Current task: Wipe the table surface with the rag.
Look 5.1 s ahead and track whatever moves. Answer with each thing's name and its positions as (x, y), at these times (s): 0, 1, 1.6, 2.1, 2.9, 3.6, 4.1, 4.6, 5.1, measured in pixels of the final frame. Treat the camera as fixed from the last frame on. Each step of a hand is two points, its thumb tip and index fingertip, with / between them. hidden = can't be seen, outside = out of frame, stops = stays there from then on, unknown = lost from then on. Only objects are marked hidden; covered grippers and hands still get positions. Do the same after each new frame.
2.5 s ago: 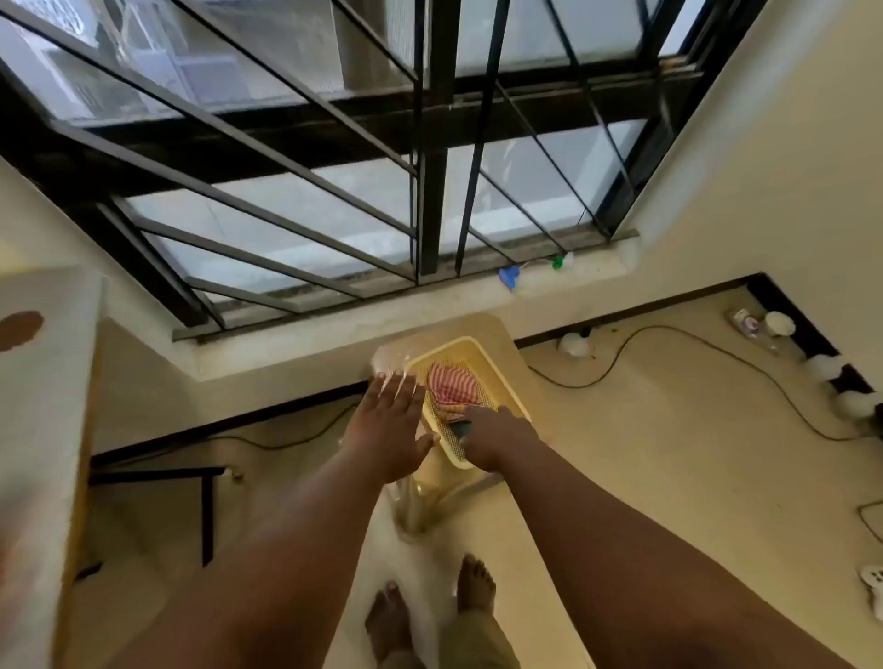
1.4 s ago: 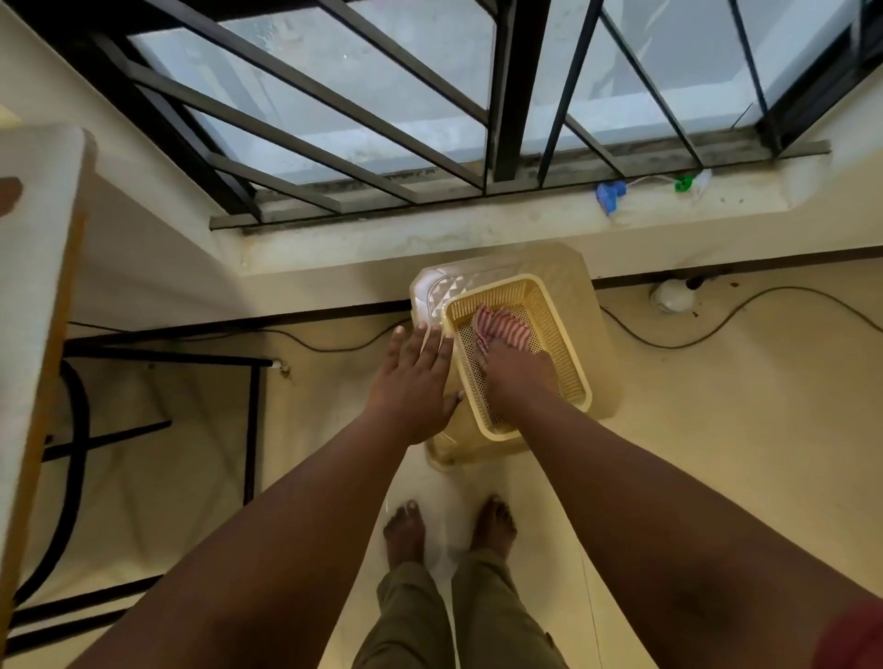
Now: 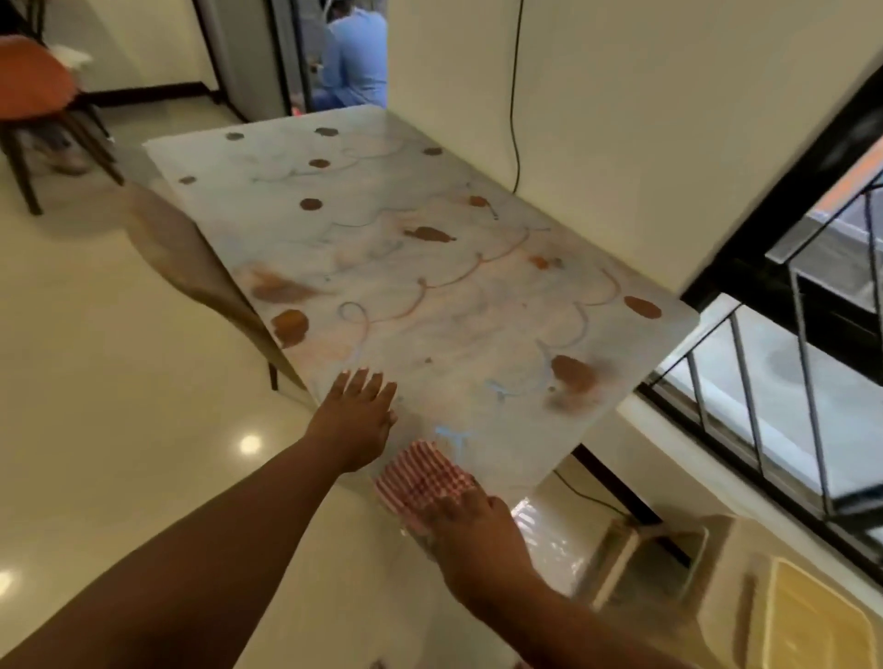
red and white checkered rag: (425, 486) (470, 504) (470, 504) (438, 499) (459, 509) (511, 438) (549, 409) (596, 390) (601, 393)
left hand: (395, 409)/(395, 373) (422, 427)/(416, 387) (425, 406)/(423, 370) (419, 399)/(425, 369) stops
right hand: (438, 540)/(429, 507) (477, 538)/(460, 499) (460, 538)/(436, 515) (415, 536)/(399, 519) (447, 544)/(430, 522) (485, 463)/(467, 441) (517, 436)/(497, 417) (578, 410)/(553, 405) (595, 416)/(570, 409)

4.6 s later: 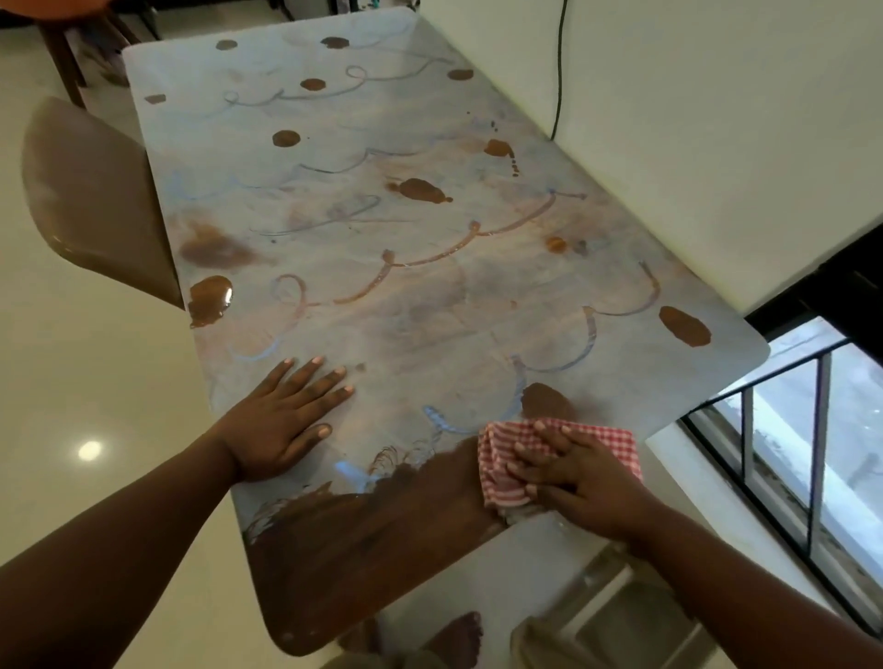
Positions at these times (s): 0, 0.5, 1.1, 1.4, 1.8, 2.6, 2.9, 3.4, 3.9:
red and white checkered rag: (555, 463) (561, 473) (597, 443) (667, 398) (577, 467) (509, 497) (699, 379) (723, 374) (731, 352)
left hand: (325, 421)/(344, 380) (328, 420)/(346, 377) (429, 401)/(430, 351) (533, 359)/(527, 318) (541, 330)/(532, 291) stops
right hand: (526, 484)/(504, 459) (546, 499)/(523, 472) (573, 467)/(544, 445) (643, 408)/(618, 393) (572, 513)/(551, 509) (517, 558)/(492, 548) (681, 397)/(656, 391) (706, 388)/(683, 383) (716, 366)/(698, 344)

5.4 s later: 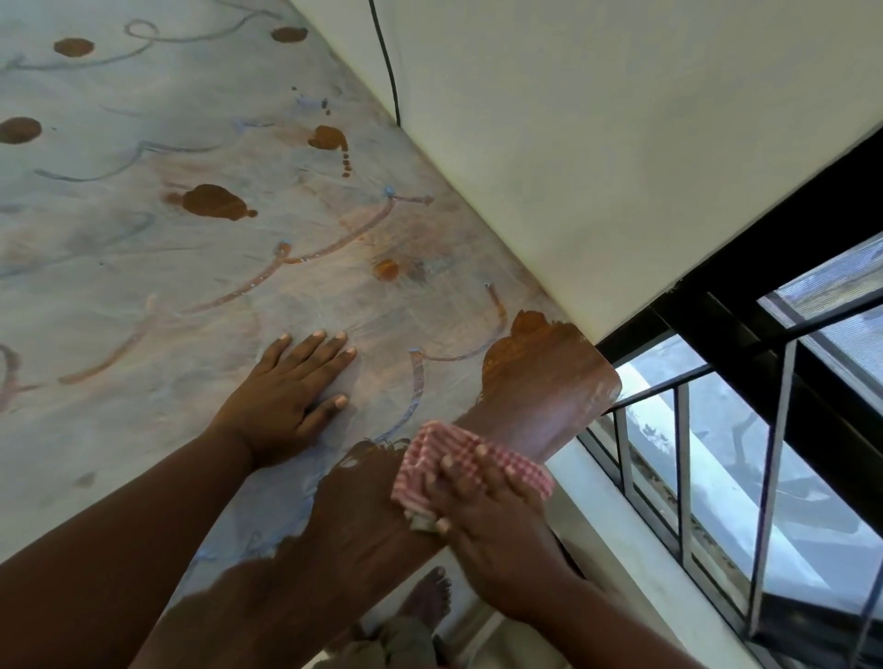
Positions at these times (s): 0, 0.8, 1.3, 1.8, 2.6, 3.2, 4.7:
red and white checkered rag: (466, 475) (500, 437) (566, 351) (544, 319) (511, 293) (519, 308) (429, 411)
right hand: (438, 517)/(421, 470) (486, 464)/(472, 433) (561, 374)/(556, 341) (516, 322)/(510, 295) (489, 307)/(476, 279) (504, 332)/(486, 299) (385, 445)/(375, 424)

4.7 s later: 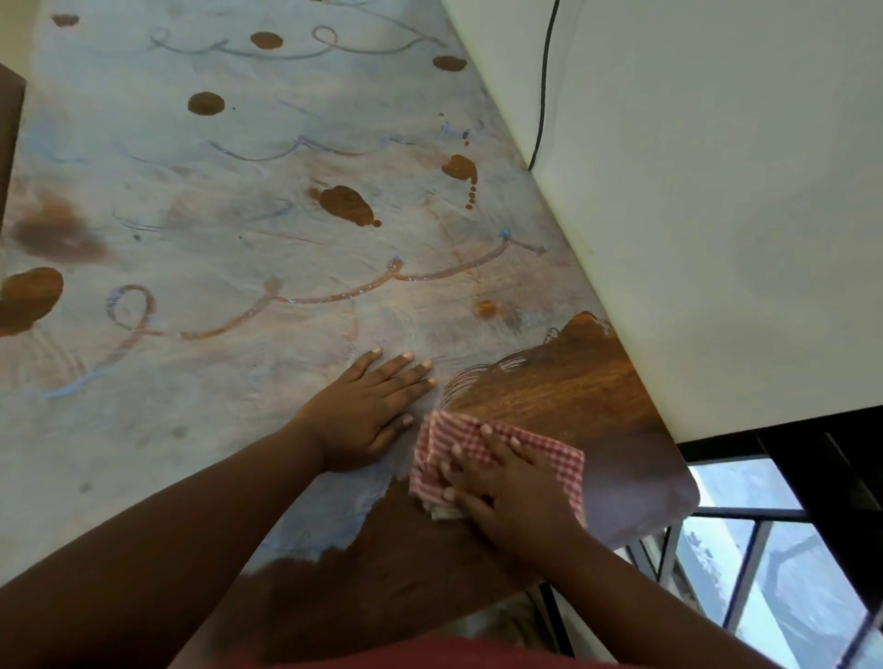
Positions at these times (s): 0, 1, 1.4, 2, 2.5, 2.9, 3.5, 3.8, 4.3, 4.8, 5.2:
red and white checkered rag: (497, 466) (487, 409) (525, 457) (461, 466) (336, 560) (323, 506) (273, 533) (276, 581) (182, 654) (29, 627) (119, 621)
left hand: (414, 414)/(430, 375) (407, 411)/(422, 366) (403, 411)/(422, 367) (281, 406)/(288, 360) (250, 419)/(286, 368) (246, 422)/(286, 369) (256, 408)/(284, 365) (257, 411)/(291, 368) (264, 412)/(288, 370) (246, 427)/(287, 382) (193, 445)/(272, 403)
right hand: (449, 489)/(438, 459) (441, 421)/(432, 391) (487, 480)/(465, 452) (421, 494)/(399, 465) (286, 598)/(288, 538) (254, 506)/(277, 462) (204, 535)/(237, 484) (218, 598)/(244, 546) outside/(141, 634) outside/(5, 573) (77, 560)/(152, 519)

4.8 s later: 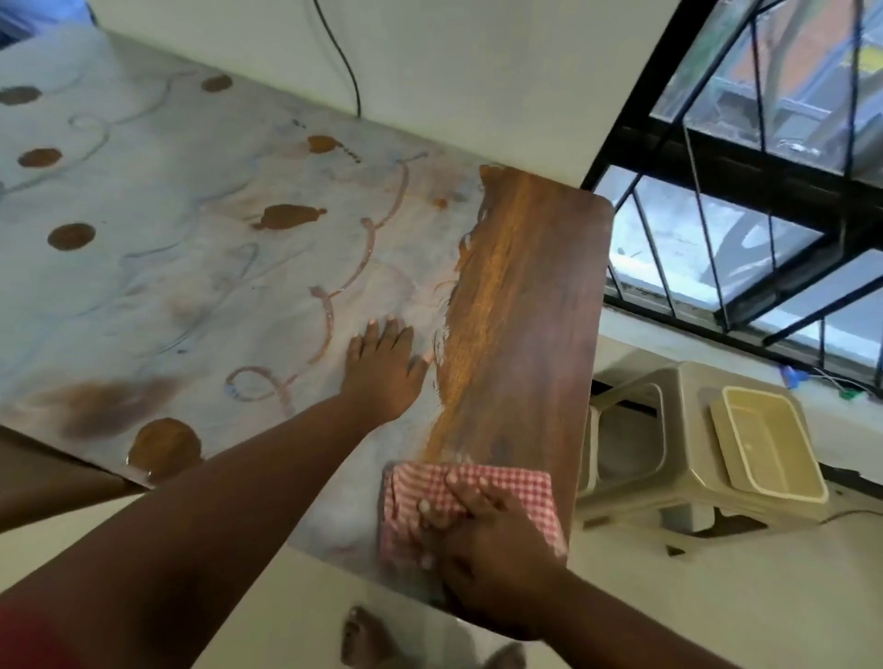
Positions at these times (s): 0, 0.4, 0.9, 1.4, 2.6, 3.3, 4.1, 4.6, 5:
red and white checkered rag: (469, 513) (501, 460) (492, 546) (485, 577) (378, 550) (418, 510) (466, 405) (422, 413) (425, 330)
left hand: (423, 351)/(405, 321) (419, 375)/(414, 335) (414, 372)/(412, 337) (414, 366)/(414, 337) (418, 371)/(418, 337) (399, 372)/(405, 345) (334, 304)/(335, 270) (320, 269)/(322, 240) (321, 269)/(322, 241)
right hand: (427, 554)/(412, 539) (450, 463)/(442, 434) (455, 539)/(440, 513) (472, 564)/(445, 535) (323, 555)/(331, 523) (381, 556)/(363, 542) (423, 418)/(408, 406) (378, 442)/(367, 423) (380, 327)/(387, 312)

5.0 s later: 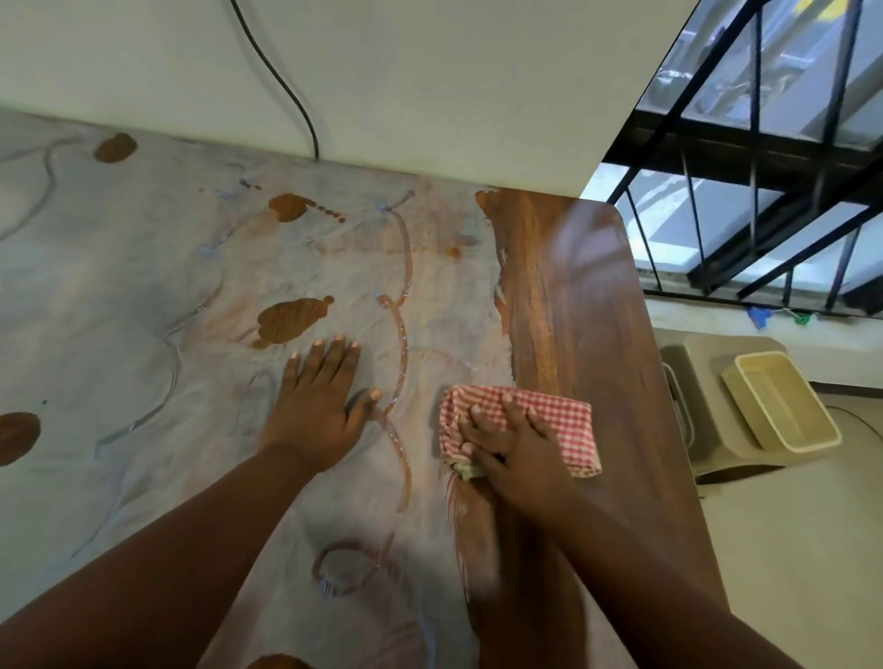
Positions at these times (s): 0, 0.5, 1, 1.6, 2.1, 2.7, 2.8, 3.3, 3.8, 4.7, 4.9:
red and white checkered rag: (517, 432) (525, 377) (552, 356) (515, 298) (528, 290) (518, 282) (517, 257) (493, 197) (480, 199) (437, 193) (420, 188)
left hand: (371, 389)/(348, 343) (372, 386)/(348, 339) (386, 348)/(358, 329) (405, 286)/(372, 248) (404, 284)/(372, 249) (403, 283)/(373, 246) (403, 282)/(373, 246) (404, 282)/(375, 246) (404, 283)/(377, 245) (404, 278)/(372, 239) (405, 278)/(373, 239)
right hand: (473, 447)/(455, 412) (479, 378)/(471, 351) (510, 360)/(493, 340) (473, 296)/(463, 277) (492, 294)/(482, 271) (484, 293)/(472, 275) (483, 258)/(476, 240) (461, 204)/(456, 192) (445, 192)/(444, 176) (400, 187)/(399, 170) (387, 193)/(379, 173)

